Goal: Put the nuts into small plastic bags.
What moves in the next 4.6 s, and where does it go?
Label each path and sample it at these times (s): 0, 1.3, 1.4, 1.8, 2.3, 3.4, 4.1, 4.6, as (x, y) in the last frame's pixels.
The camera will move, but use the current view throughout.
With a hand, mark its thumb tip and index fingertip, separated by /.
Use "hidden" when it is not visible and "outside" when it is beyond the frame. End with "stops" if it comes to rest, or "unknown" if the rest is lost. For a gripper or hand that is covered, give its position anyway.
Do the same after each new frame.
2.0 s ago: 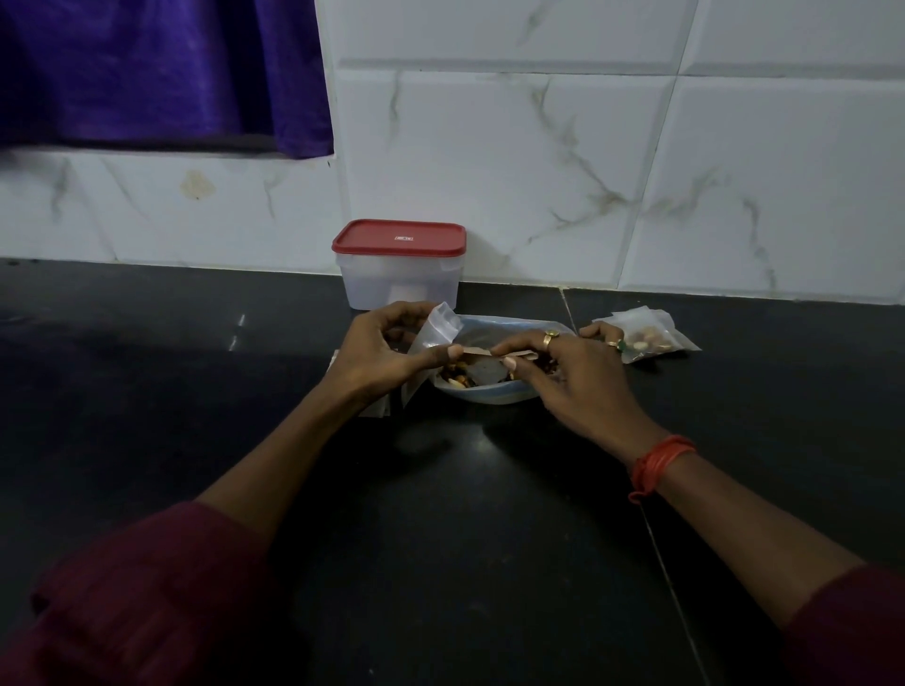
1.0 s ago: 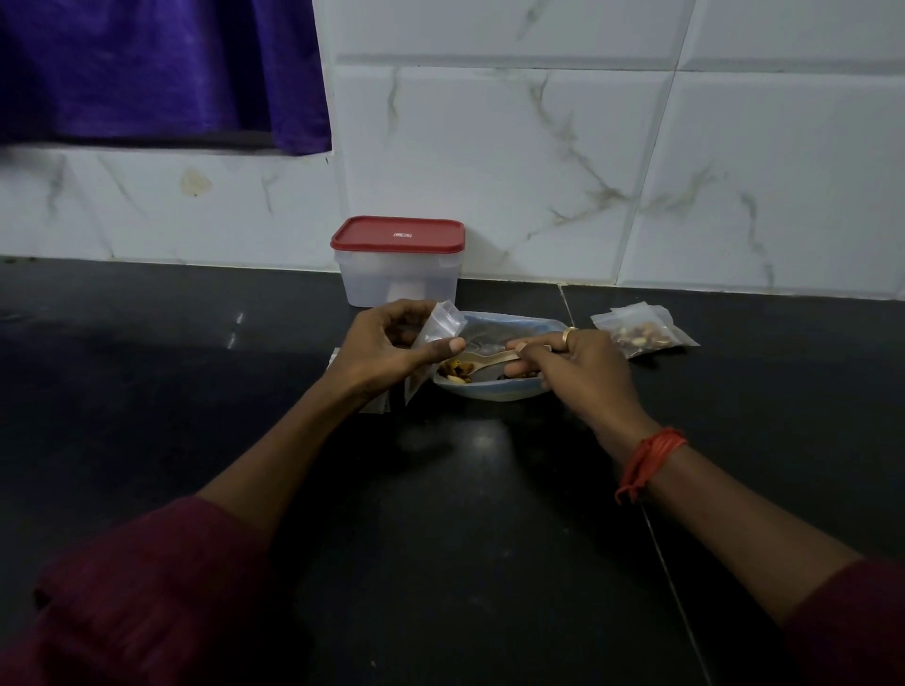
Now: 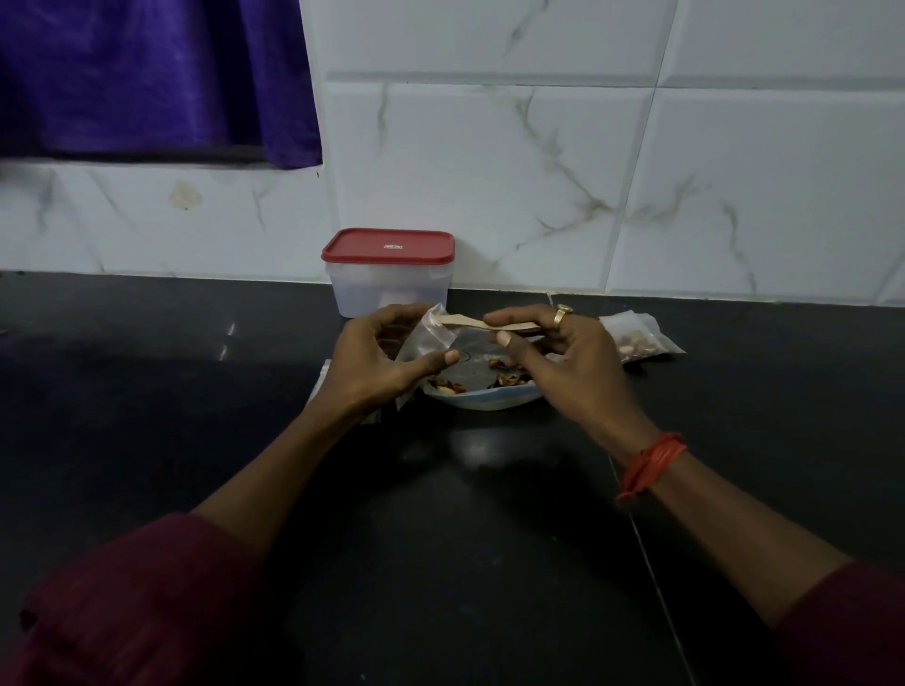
small wooden spoon: (484, 325) (478, 379) (481, 372) (471, 363) (472, 363) (478, 355) (467, 362) (503, 348)
left hand: (451, 355)/(432, 307) (437, 344)/(422, 310) (437, 345)/(423, 310) (433, 351)/(420, 311) (433, 347)/(421, 309) (433, 352)/(424, 313) stops
right hand: (500, 335)/(488, 316) (489, 367)/(487, 357) (492, 363)/(489, 352) (493, 367)/(473, 352) (504, 357)/(477, 347) (514, 355)/(481, 343) (503, 361)/(468, 352) (529, 345)/(515, 334)

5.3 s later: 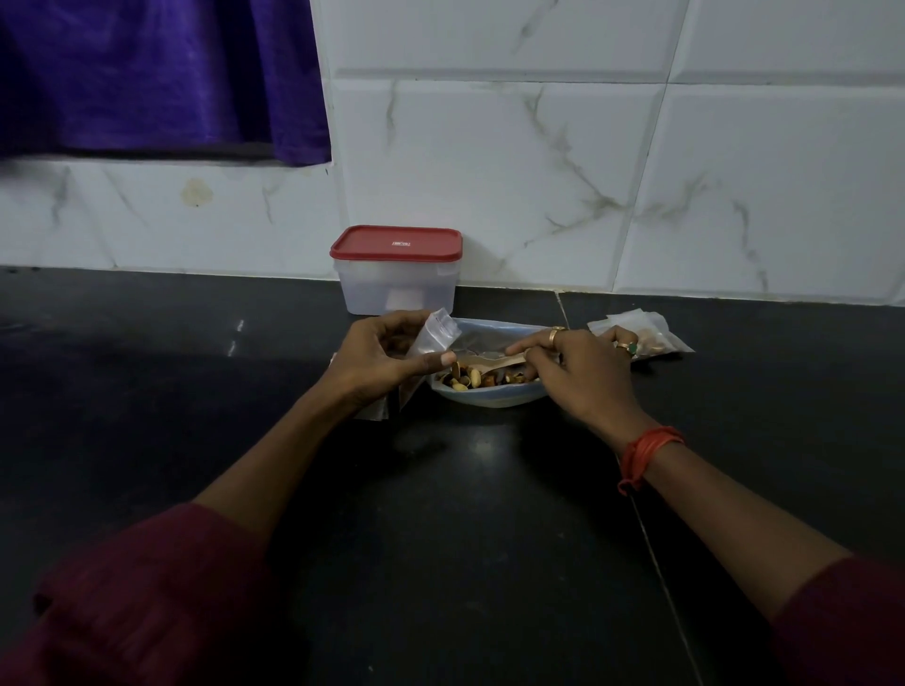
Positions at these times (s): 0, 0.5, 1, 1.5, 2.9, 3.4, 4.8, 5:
small wooden spoon: (502, 362) (499, 359) (512, 326) (479, 326) (513, 360) (495, 374) (487, 328) (480, 332)
right hand: (525, 342)/(507, 346) (533, 334)/(511, 342) (564, 306)/(538, 306) (507, 331)/(488, 311) (541, 334)/(521, 341) (525, 350)/(503, 359) (530, 322)/(509, 313) (506, 335)/(485, 317)

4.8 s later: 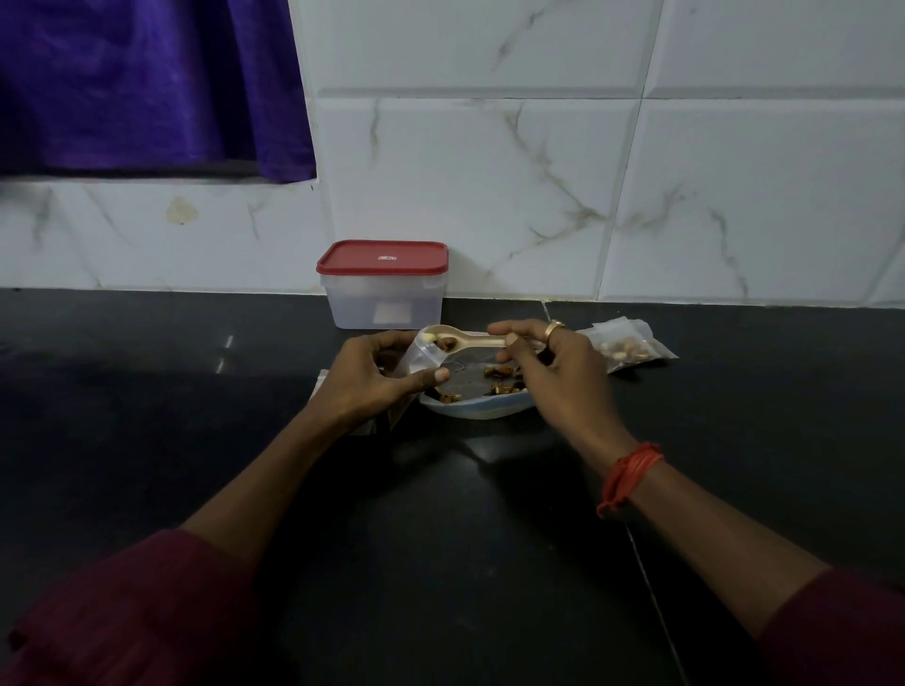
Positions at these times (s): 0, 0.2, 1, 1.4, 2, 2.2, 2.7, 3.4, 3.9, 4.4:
small wooden spoon: (472, 341) (465, 344) (488, 326) (499, 349) (495, 378) (484, 385) (496, 361) (487, 328) (482, 382) hidden
left hand: (438, 374)/(431, 337) (438, 370)/(431, 337) (436, 367)/(427, 331) (435, 362)/(425, 329) (433, 361)/(422, 330) (434, 363)/(422, 330) (434, 364)/(425, 329) (437, 367)/(427, 331) (447, 366)/(433, 325) (459, 383)/(441, 323)
right hand: (514, 333)/(494, 325) (492, 347)/(471, 330) (530, 327)/(508, 312) (531, 341)/(511, 333) (525, 338)/(503, 361) (513, 356)/(487, 373) (543, 341)/(513, 349) (526, 333)/(507, 318) (502, 370)/(489, 360) (464, 365)/(463, 361)

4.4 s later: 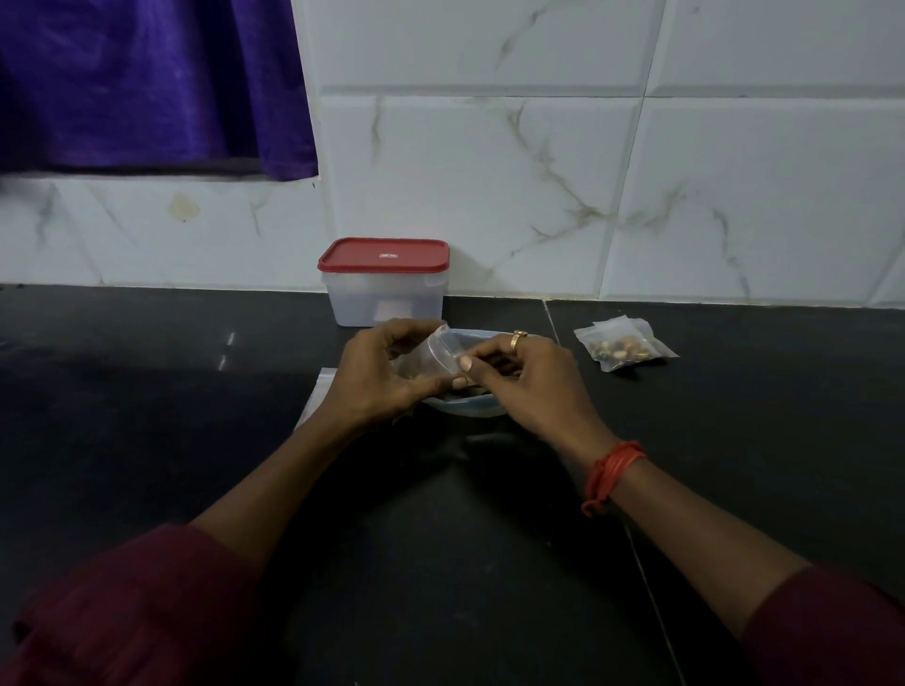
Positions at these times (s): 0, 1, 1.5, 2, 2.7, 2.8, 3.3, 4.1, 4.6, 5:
small clear zip bag: (430, 362) (486, 385) (490, 388) (491, 389) (492, 388) (488, 384) (480, 367) (460, 339) (470, 332) (502, 316)
left hand: (459, 380)/(441, 321) (465, 357)/(466, 348) (480, 355)/(482, 349) (482, 357)/(485, 352) (483, 356)/(484, 355) (479, 352)/(478, 354) (448, 333)/(454, 335) (471, 351)/(460, 322) (483, 362)/(465, 322) (472, 345)/(449, 305)
right hand: (464, 363)/(463, 358) (506, 357)/(512, 339) (491, 358)/(493, 348) (490, 362)/(493, 353) (496, 354)/(493, 354) (496, 352)/(495, 351) (523, 345)/(522, 339) (488, 368)/(489, 326) (492, 362)/(496, 337) (530, 322)/(533, 300)

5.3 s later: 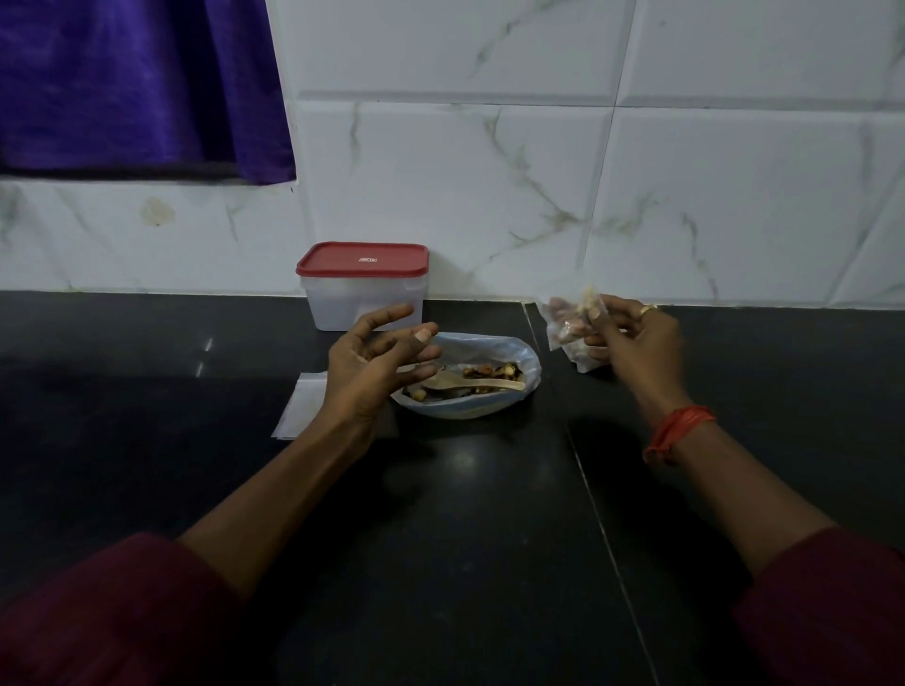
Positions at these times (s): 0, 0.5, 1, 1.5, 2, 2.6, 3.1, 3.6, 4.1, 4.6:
small clear zip bag: (573, 321) (578, 343) stops
small clear zip bag: (304, 405) (304, 405) (304, 405) (315, 413) (311, 418) (433, 357) (436, 360) (434, 359) (448, 363) (456, 362)
left hand: (429, 337)/(415, 308) (427, 335)/(412, 310) (341, 318)/(337, 326) (335, 386)/(337, 362) (333, 349)/(329, 354) (438, 327)/(433, 303) (448, 341)/(443, 327) (445, 341)/(433, 328) (444, 357)/(443, 339) (469, 360)/(442, 331)
right hand: (591, 308)/(595, 303) (595, 349)/(586, 341) (481, 368)/(468, 352) (428, 420)/(411, 401) (432, 414)/(412, 396) (468, 342)/(459, 321) (454, 352)/(454, 314) (455, 350)/(452, 326) (477, 355)/(465, 347) (490, 362)/(465, 354)

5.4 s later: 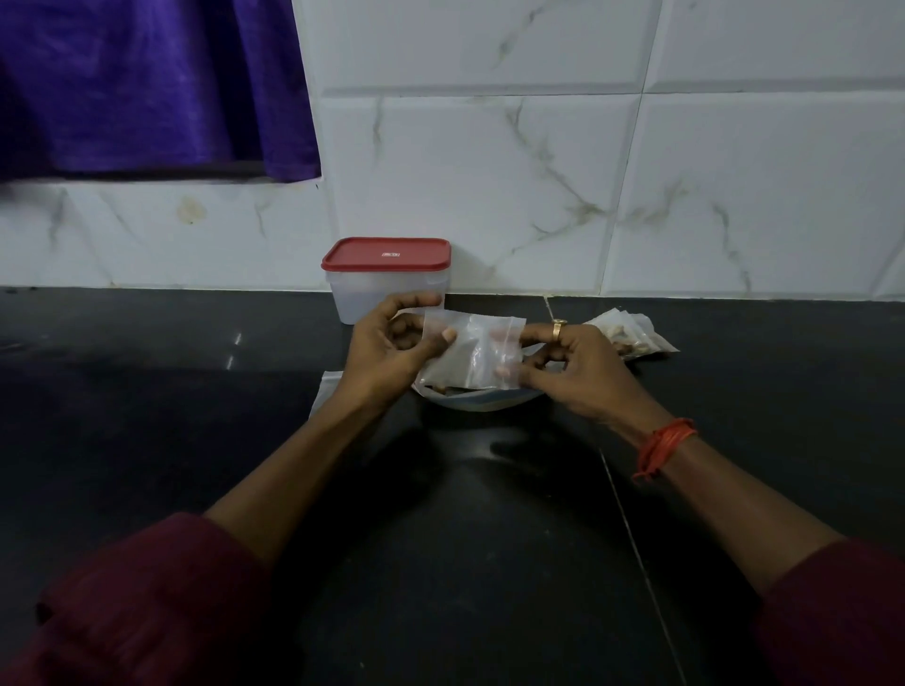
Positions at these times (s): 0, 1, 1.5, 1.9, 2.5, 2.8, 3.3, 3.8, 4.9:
small wooden spoon: hidden hidden (492, 377) (482, 361) (474, 365) (468, 366) (467, 368) (455, 369) (485, 360)
small clear zip bag: (471, 351) (463, 374) (432, 349) (429, 349) (407, 335) (414, 337) (414, 340) (410, 333) (423, 350)
left hand: (448, 336)/(436, 302) (492, 405)/(489, 341) (461, 362)/(444, 314) (449, 347)/(433, 310) (423, 318)/(413, 292) (427, 321)/(416, 292) (422, 328)/(426, 321) (413, 313)/(417, 319) (443, 352)/(432, 320)
right hand: (501, 371)/(498, 331) (481, 380)/(477, 362) (516, 372)/(545, 373) (506, 357)/(504, 343) (508, 354)/(483, 350) (485, 365)/(462, 350) (494, 363)/(470, 346) (488, 369)/(469, 359) (520, 341)/(507, 336)

